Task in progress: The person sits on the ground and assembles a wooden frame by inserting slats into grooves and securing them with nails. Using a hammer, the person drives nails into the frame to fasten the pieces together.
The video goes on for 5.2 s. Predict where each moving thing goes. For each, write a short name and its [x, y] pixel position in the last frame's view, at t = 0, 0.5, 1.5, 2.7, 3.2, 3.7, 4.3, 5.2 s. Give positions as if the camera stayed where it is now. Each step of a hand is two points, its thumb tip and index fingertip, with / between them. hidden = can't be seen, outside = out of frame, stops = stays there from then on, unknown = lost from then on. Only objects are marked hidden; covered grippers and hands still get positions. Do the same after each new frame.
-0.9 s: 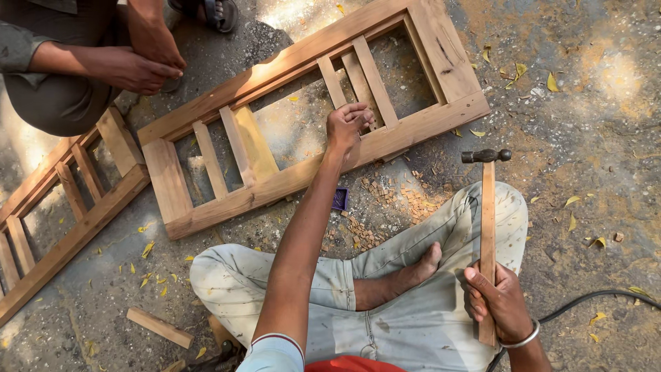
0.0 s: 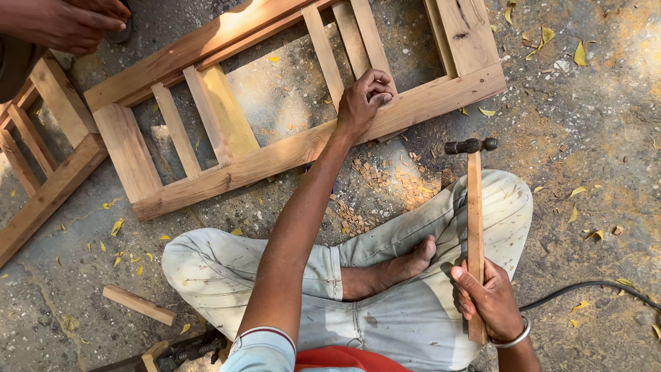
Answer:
wooden-handled ball-peen hammer: [474, 217] [487, 157] [451, 98] [450, 110] [459, 95] [477, 94] [450, 102] [474, 95]
left hand: [391, 95]/[388, 79] [393, 95]/[394, 74] [398, 93]/[396, 63] [357, 97]/[387, 66] stops
right hand: [456, 268]/[463, 279] [478, 221]/[491, 224] [484, 131]/[509, 138] [490, 142]/[512, 146] [493, 131]/[516, 137] [495, 124]/[510, 127] [490, 133]/[512, 136] [489, 123]/[509, 130]

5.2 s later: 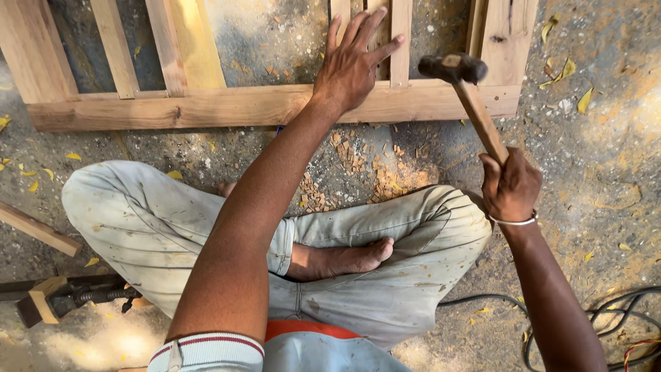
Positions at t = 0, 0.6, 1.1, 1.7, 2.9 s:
wooden-handled ball-peen hammer: [477, 112] [457, 107] [478, 119] [470, 100] [429, 204]
left hand: [359, 64]/[400, 39] [365, 65]/[400, 41] [361, 64]/[402, 40] [363, 62]/[403, 40] [380, 54]/[396, 37]
right hand: [480, 147]/[493, 158] [474, 147]/[491, 158] [480, 147]/[496, 154] [485, 140]/[501, 149] [417, 260]/[424, 269]

